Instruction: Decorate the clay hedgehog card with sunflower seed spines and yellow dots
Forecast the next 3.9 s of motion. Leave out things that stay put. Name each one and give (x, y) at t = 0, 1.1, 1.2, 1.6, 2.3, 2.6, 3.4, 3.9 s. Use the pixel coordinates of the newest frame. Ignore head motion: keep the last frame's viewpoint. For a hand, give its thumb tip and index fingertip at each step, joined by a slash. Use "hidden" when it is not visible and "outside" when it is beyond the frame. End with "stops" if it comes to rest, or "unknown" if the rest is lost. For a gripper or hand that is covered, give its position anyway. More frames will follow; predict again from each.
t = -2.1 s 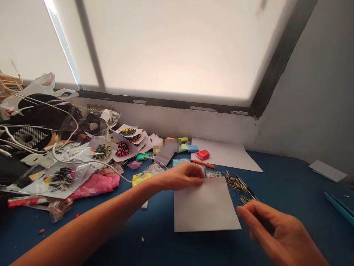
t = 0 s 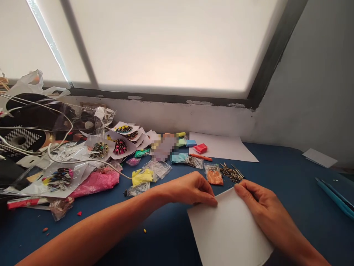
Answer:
folded white paper card: (228, 229) (211, 205) (215, 196) (209, 214) (211, 216) (213, 226) (207, 218) (204, 217)
left hand: (218, 205)/(213, 207) (210, 174)/(205, 178) (208, 175)/(205, 175) (208, 189)/(204, 188) (214, 188)/(205, 192) (214, 199)/(207, 204) (210, 188)/(207, 193) (206, 184)/(208, 190)
right hand: (232, 184)/(237, 203) (222, 192)/(222, 211) (227, 188)/(222, 202) (232, 190)/(224, 201) (228, 189)/(226, 196) (222, 197)/(218, 193) (227, 194)/(229, 213) (224, 192)/(226, 209)

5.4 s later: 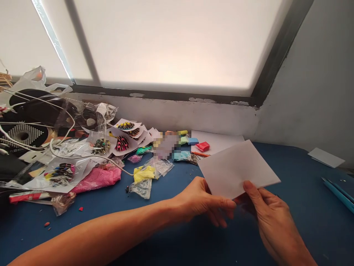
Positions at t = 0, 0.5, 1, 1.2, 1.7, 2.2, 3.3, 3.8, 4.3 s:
folded white paper card: (238, 171) (237, 170) (243, 167) (244, 168) (242, 166) (239, 162) (243, 161) (190, 219) (190, 222)
metal craft knife: (250, 181) (250, 181) (250, 181) (250, 181) (250, 181) (250, 181) (250, 181) (250, 181) (255, 188)
left hand: (241, 207)/(235, 207) (238, 202)/(237, 206) (236, 194)/(229, 206) (235, 193)/(233, 208) (234, 196)/(227, 205) (228, 186)/(225, 184) (198, 147)/(193, 146) (219, 191)/(228, 188) (214, 204)/(214, 196)
right hand: (242, 180)/(242, 199) (240, 180)/(243, 202) (243, 182)/(240, 195) (229, 190)/(228, 203) (250, 178)/(252, 191) (268, 173)/(264, 184) (256, 175)/(260, 182) (218, 197)/(214, 198) (257, 186)/(254, 191)

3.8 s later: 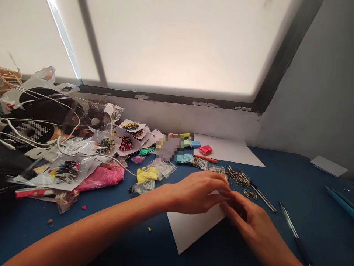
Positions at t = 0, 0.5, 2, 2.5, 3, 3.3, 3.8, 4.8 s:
folded white paper card: (194, 222) (193, 226) (201, 203) (200, 206) (200, 205) (201, 206) (200, 203) (193, 196)
metal craft knife: (262, 196) (259, 193) (239, 205) (239, 205) (239, 204) (240, 205) (240, 210) (237, 219)
left hand: (223, 195)/(232, 192) (217, 208)/(217, 200) (210, 205)/(205, 180) (206, 198)/(204, 185) (203, 194)/(204, 184) (204, 189)/(205, 190) (201, 184)/(206, 186) (211, 210)/(223, 207)
right hand: (222, 201)/(218, 202) (261, 192)/(258, 196) (250, 214)/(254, 225) (243, 208)/(246, 217) (247, 210)/(249, 220) (245, 208)/(249, 219) (246, 211)/(246, 217) (242, 217)/(237, 225)

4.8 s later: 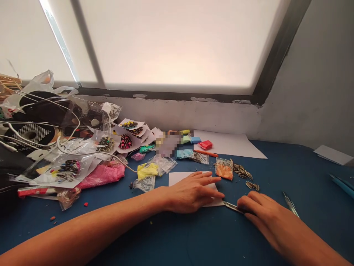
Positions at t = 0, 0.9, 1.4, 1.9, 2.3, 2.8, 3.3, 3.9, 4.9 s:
left hand: (213, 202)/(225, 199) (215, 201)/(224, 196) (215, 200)/(223, 198) (214, 197)/(221, 195) (213, 199)/(222, 200) (212, 200)/(223, 201) (211, 201)/(223, 201) (211, 200)/(222, 201) (211, 193)/(215, 183)
right hand: (245, 208)/(240, 216) (245, 207)/(236, 211) (247, 206)/(237, 212) (244, 206)/(234, 211) (244, 209)/(233, 213) (247, 214)/(230, 205) (249, 215)/(229, 208) (247, 217)/(227, 208) (249, 212)/(231, 203)

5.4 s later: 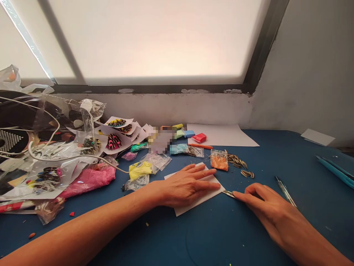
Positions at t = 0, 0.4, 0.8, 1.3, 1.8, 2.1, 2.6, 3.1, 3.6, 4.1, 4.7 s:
metal craft knife: (233, 195) (234, 195) (233, 197) (233, 199) (229, 198) (228, 199) (224, 203) (218, 204) (215, 207) (210, 209) (203, 213)
left hand: (207, 191)/(221, 188) (209, 193)/(223, 190) (209, 193)/(223, 190) (207, 192)/(223, 190) (198, 190)/(221, 191) (197, 189)/(219, 192) (196, 190)/(220, 192) (196, 191)/(219, 191) (197, 193)/(219, 191) (199, 195)/(219, 191) (203, 197)/(219, 191)
right hand: (247, 202)/(229, 195) (248, 203)/(229, 195) (250, 205)/(229, 196) (248, 206)/(227, 197) (248, 208)/(226, 199) (247, 208)/(224, 200) (243, 208)/(221, 204) (238, 211)/(217, 207) (235, 214)/(214, 210) (228, 217)/(207, 212) (221, 221)/(201, 217)

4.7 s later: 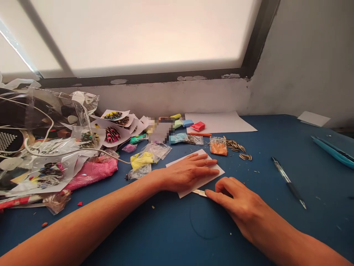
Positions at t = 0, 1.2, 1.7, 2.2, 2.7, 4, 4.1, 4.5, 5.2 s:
cut white paper sheet: hidden hidden hidden hidden (195, 169) (196, 200) (198, 201) (200, 209) hidden
metal craft knife: (205, 194) (194, 198) (199, 200) (258, 159) hidden (257, 148) (257, 148) hidden hidden
small bag of orange clay: (218, 146) (218, 146) (218, 146) (218, 146) (218, 146) (218, 146) (218, 146) (218, 146) (230, 141)
left hand: (204, 180)/(219, 174) (209, 179)/(218, 169) (208, 176)/(214, 170) (197, 168)/(205, 162) (196, 165)/(186, 161) (196, 177)/(194, 181) (197, 178)/(201, 177) (223, 198)/(220, 171) unknown
right hand: (222, 199)/(203, 198) (210, 202)/(193, 202) (220, 203)/(202, 205) (261, 160)/(257, 163) (250, 146)/(246, 150) (232, 162)/(237, 171) (240, 158)/(239, 165) (229, 153)/(228, 144) (231, 141)/(232, 139)

